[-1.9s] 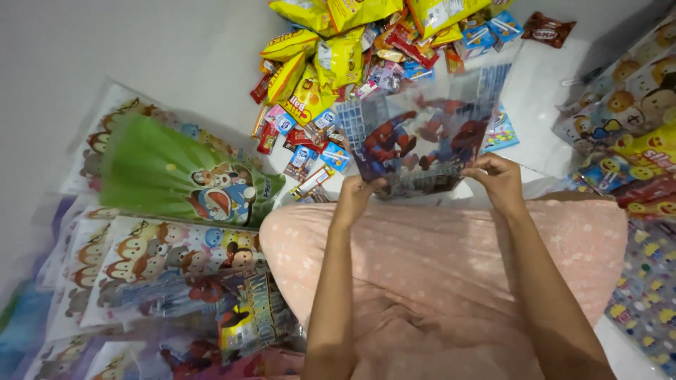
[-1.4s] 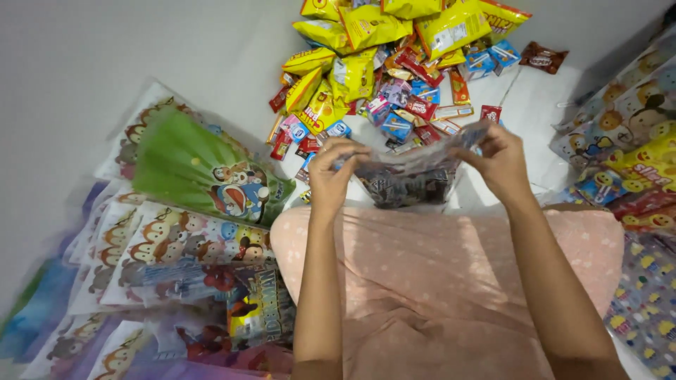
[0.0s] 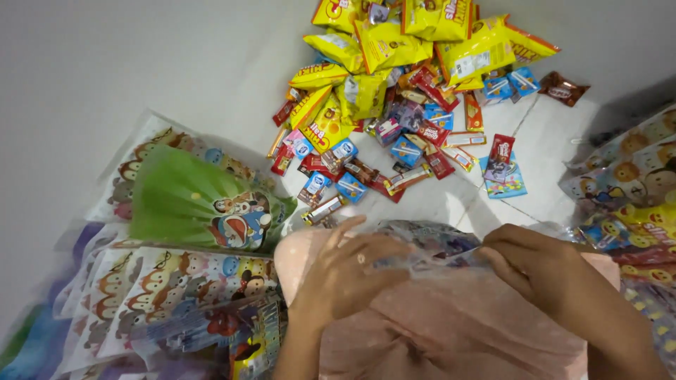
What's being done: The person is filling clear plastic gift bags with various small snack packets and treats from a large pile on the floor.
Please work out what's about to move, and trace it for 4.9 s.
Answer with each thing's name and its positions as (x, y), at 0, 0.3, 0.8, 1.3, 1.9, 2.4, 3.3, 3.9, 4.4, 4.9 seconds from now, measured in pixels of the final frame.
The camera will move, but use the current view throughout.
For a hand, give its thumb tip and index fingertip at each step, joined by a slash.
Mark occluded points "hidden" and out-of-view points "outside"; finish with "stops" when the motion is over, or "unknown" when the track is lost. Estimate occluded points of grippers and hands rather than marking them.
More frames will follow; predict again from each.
Spider-Man gift bag: (433, 248) (437, 237) (448, 244) (435, 223) (414, 208) (421, 212) (423, 209) (426, 214) (427, 235) (423, 239)
left hand: (400, 273)/(404, 270) (413, 282)/(418, 269) (407, 278)/(405, 279) (407, 270)/(407, 253) (378, 239)/(390, 221) (389, 243)/(392, 234) (376, 241)/(394, 226) (388, 236)/(391, 224) (384, 256)/(388, 244) (382, 265)/(386, 245)
right hand: (489, 261)/(489, 257) (486, 265)/(475, 230) (483, 276)/(479, 211) (495, 182)/(486, 157) (401, 155)/(390, 122) (482, 136)/(478, 130) (403, 119)/(395, 109) (425, 129)/(423, 121) (457, 213)/(434, 204) (510, 158)/(509, 141)

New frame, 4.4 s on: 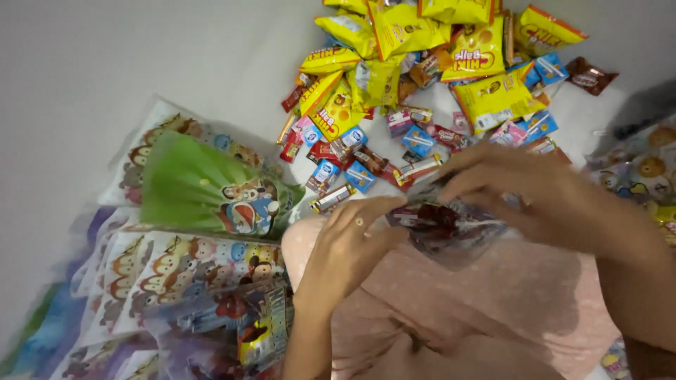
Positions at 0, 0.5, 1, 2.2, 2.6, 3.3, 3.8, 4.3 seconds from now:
Spider-Man gift bag: (444, 222) (440, 226) (432, 205) (454, 221) (454, 221) (454, 221) (441, 227) (442, 214)
yellow Chiki snack bag: (496, 100) (496, 100) (472, 95) (475, 68) (454, 102) (478, 85) (507, 132) outside
left hand: (399, 243)/(402, 230) (396, 252)/(400, 231) (387, 243)/(384, 233) (436, 105)/(416, 91) (429, 116)/(405, 102) (428, 142)/(405, 98) (404, 202)/(411, 197) (390, 200)/(391, 194)
right hand: (477, 198)/(452, 189) (534, 140)/(533, 122) (475, 93)/(515, 68) (572, 48)/(561, 39) (526, 107)/(510, 116) (501, 146)/(528, 97) (569, 165)/(559, 95) (495, 192)/(480, 158)

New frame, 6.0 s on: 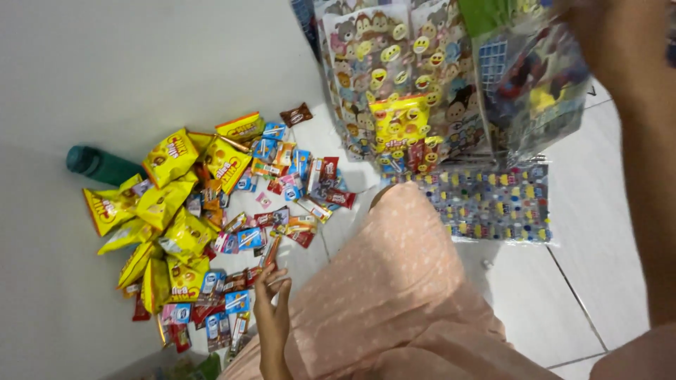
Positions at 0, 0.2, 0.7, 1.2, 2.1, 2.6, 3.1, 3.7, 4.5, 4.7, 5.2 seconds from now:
Spider-Man gift bag: hidden (504, 97) (521, 88) stops
stack of cupcake-print gift bags: (486, 203) (486, 203) (486, 203) (502, 208) (567, 209) (509, 218) (460, 225) (475, 221) (505, 219) (508, 224) (510, 222)
left hand: (288, 283)/(272, 266) (301, 275)/(287, 257) (495, 181)/(500, 160) (531, 144)/(549, 112) (493, 162)/(512, 147) (494, 165)/(467, 145) (342, 288)/(334, 277) (373, 274)/(361, 253) (420, 190)/(421, 187) (423, 187)/(421, 179) (422, 186)/(425, 174)

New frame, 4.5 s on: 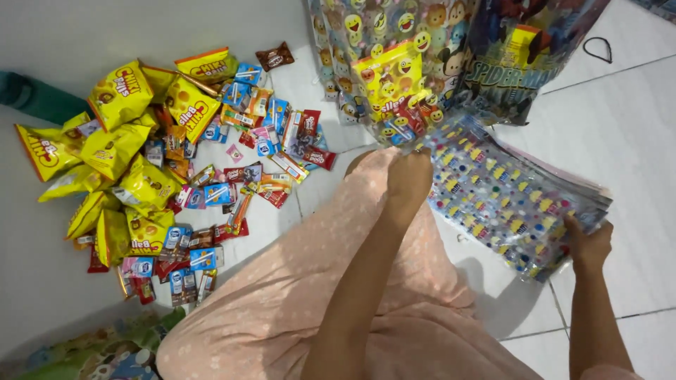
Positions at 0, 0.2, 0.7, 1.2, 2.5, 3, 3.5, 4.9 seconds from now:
clear cupcake-print gift bag: (499, 198) (501, 203) (503, 202) (486, 187) (200, 228) (234, 231) (231, 238) (218, 238)
pink and blue milk snack packet: (265, 141) (265, 141) (265, 141) (265, 141) (265, 141) (265, 141) (265, 141) (259, 216)
left hand: (421, 162)/(422, 159) (425, 160)/(423, 150) (423, 159)/(428, 146) (433, 156)/(437, 143) (237, 313)/(235, 307) (263, 281)/(263, 277) (266, 299)/(253, 286) (252, 297)/(249, 272)
right hand: (568, 219)/(588, 223) (565, 220)/(613, 214) (449, 142)/(461, 125) (483, 126)/(487, 129) (288, 255)/(277, 257) (303, 237)/(302, 234) (307, 239)/(307, 233) (269, 228)/(258, 206)

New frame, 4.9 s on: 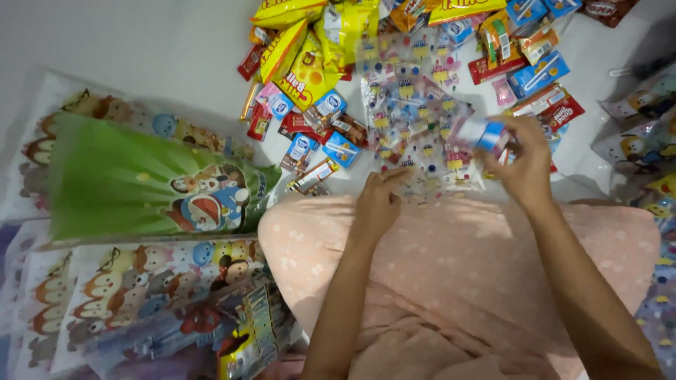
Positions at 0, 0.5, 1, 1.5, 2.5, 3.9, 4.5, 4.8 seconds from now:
clear cupcake-print gift bag: (414, 116) (412, 128) (404, 127) (409, 123) stops
pink and blue milk snack packet: (481, 134) (437, 189) (435, 186) (445, 178) stops
small orange snack packet: (470, 133) (470, 133) (470, 133) (464, 136) (423, 176) hidden (420, 183) (420, 183)
gold and white wafer bar: (501, 136) (501, 136) (501, 136) (501, 136) (501, 136) (422, 197) (416, 190) (416, 190)
red Good Time cookie packet: (536, 152) (536, 152) (536, 152) (536, 152) (536, 152) (536, 152) (536, 152) (530, 137)
right hand: (474, 153)/(492, 123) (445, 194)/(437, 177) (452, 192)/(444, 173) (472, 157)/(476, 141) (421, 200)/(419, 182) (438, 207)/(434, 193) (477, 169)/(490, 148) (524, 153)/(551, 140)

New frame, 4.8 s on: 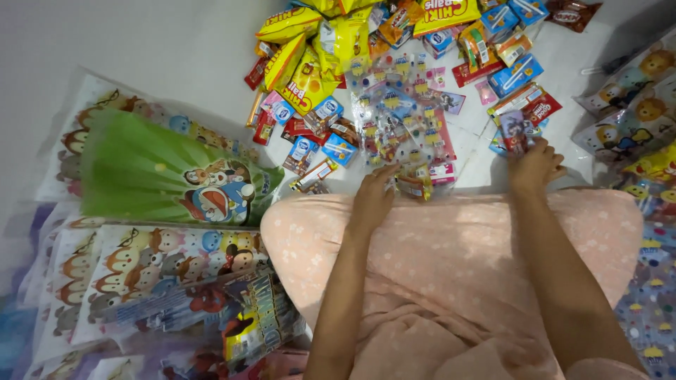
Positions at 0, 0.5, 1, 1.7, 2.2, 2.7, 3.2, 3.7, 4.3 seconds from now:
clear cupcake-print gift bag: (401, 125) (395, 124) (393, 121) (395, 111) (393, 105) (390, 104) (391, 111) (403, 120) (405, 115)
red Good Time cookie packet: (515, 139) (459, 179) (402, 196) stops
small pink candy sachet: (486, 93) (486, 93) (486, 93) (486, 93) (475, 102) (467, 116) hidden hidden hidden
left hand: (389, 192)/(399, 165) (386, 191)/(397, 167) (384, 190)/(395, 168) (389, 186)/(399, 165) (390, 180)/(400, 158) (387, 181)/(394, 158) (369, 161)/(375, 146) (374, 137)/(374, 133) (372, 135)/(367, 130)
right hand: (512, 154)/(535, 141) (453, 188)/(464, 169) (409, 194)/(412, 183) (476, 117)/(477, 93) (472, 113)/(471, 107) (464, 124)/(466, 114) (449, 178)/(431, 159) (438, 192)/(434, 165) (443, 191)/(437, 165)

